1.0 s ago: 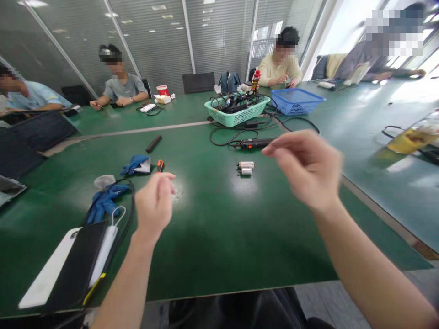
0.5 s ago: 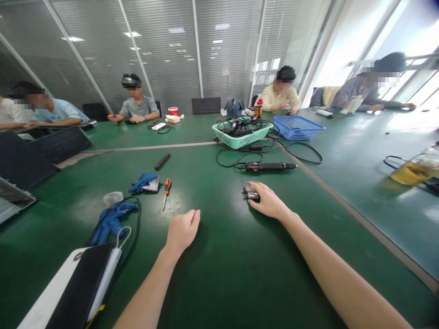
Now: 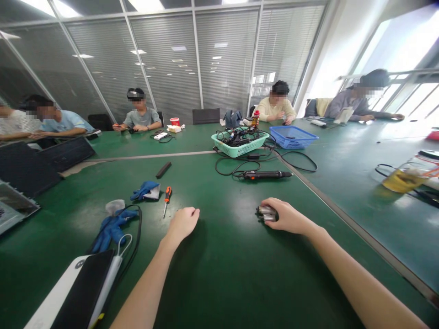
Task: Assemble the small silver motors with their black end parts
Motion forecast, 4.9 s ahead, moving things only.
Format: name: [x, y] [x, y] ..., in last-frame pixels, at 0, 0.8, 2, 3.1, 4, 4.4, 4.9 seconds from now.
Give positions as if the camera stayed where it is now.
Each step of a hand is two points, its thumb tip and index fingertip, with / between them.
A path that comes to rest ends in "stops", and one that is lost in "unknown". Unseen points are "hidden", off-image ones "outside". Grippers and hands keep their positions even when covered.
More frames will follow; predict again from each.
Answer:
short silver motor: [268, 218] [257, 225] [234, 230] [237, 235] stops
long silver motor: [266, 210] [255, 218] [230, 220] stops
small black end part: [260, 219] [249, 227] [226, 232] hidden hidden hidden hidden
small black end part: [257, 212] [246, 219] hidden hidden hidden hidden hidden
left hand: [198, 212]/[195, 223] [199, 213]/[195, 224] [203, 217]/[200, 226] stops
right hand: [269, 223]/[261, 207] [259, 229]/[249, 213] [236, 237]/[231, 229] [238, 238]/[233, 234] [239, 241]/[233, 237] [236, 242]/[231, 235] [232, 240]/[230, 235]

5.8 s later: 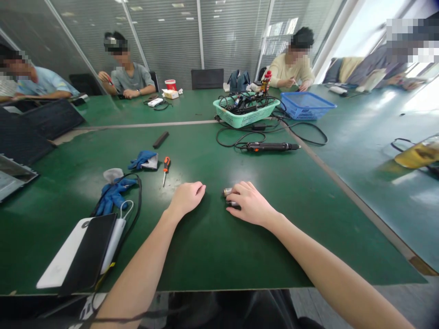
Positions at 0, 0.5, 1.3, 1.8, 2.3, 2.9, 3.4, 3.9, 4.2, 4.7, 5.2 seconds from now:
short silver motor: [234, 205] [234, 204] [235, 202] [236, 201] [236, 201] [238, 201] [240, 206] [239, 213] stops
left hand: [204, 187]/[200, 194] [204, 187]/[200, 195] [218, 197]/[218, 199] [218, 198]/[218, 199] [204, 192]/[205, 194] [205, 193]/[206, 196] [205, 193]/[206, 196] [204, 193]/[206, 195] [204, 192]/[206, 195] [209, 195]/[210, 198] [223, 215]/[223, 214]
right hand: [228, 208]/[228, 203] [229, 205]/[228, 201] [239, 194]/[233, 191] [238, 195]/[232, 192] [237, 191]/[232, 189] [239, 195]/[234, 190] [240, 213]/[236, 208] [235, 220]/[232, 211] [235, 217]/[231, 213] stops

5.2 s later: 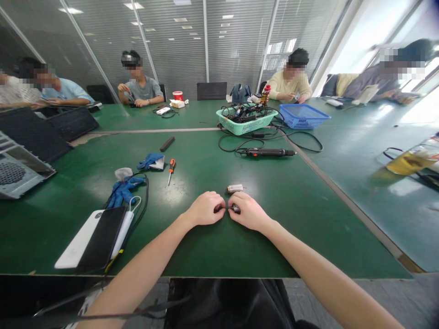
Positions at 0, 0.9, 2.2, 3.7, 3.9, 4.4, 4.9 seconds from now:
right hand: [233, 210]/[231, 210] [228, 210]/[225, 210] [236, 190]/[231, 182] [234, 199]/[229, 185] [234, 199]/[229, 185] [237, 205]/[236, 201] [237, 214]/[236, 208]

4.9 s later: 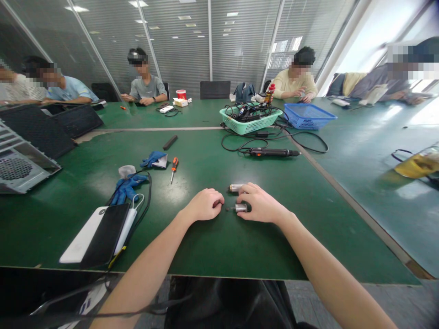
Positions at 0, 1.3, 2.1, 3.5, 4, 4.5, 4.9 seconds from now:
right hand: [241, 213]/[240, 207] [229, 192]/[227, 187] [233, 191]/[230, 191] [226, 193]/[224, 192] [236, 191]/[232, 185] [239, 195]/[235, 189] [237, 194]/[235, 189]

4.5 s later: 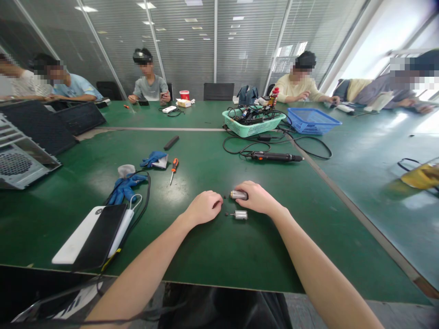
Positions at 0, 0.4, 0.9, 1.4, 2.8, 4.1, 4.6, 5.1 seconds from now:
left hand: [218, 204]/[221, 206] [219, 204]/[222, 205] [219, 203]/[223, 205] [218, 195]/[221, 195] [222, 197]/[225, 196] [220, 196]/[222, 199] stops
right hand: [239, 200]/[235, 193] [238, 199]/[236, 193] [238, 193]/[240, 194] [236, 199]/[234, 193] [240, 199]/[235, 191] [244, 194]/[242, 195] [228, 218]/[228, 214] [228, 216]/[227, 216]

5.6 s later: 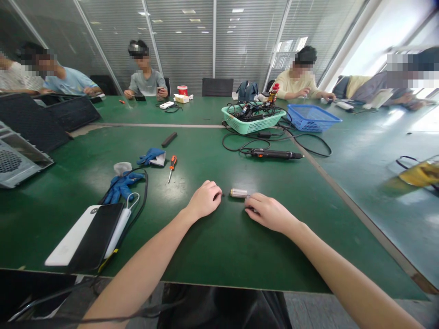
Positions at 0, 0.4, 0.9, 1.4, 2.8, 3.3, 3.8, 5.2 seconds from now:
short silver motor: hidden [306, 198] [312, 200] hidden [322, 205] stops
long silver motor: [239, 193] [239, 193] [239, 193] [239, 193] [236, 199] [230, 197] [232, 200] [293, 202]
left hand: [219, 196]/[222, 198] [219, 196]/[222, 198] [220, 195]/[223, 197] [220, 195]/[222, 198] [219, 195]/[222, 197] [220, 195]/[222, 197] [220, 195]/[222, 197] [212, 192]/[214, 195]
right hand: [250, 210]/[248, 210] [299, 198]/[299, 197] [306, 200]/[306, 200] [306, 200]/[307, 201] [232, 203]/[230, 192] [226, 197]/[226, 196] [230, 200]/[228, 200] [287, 202]/[289, 201]

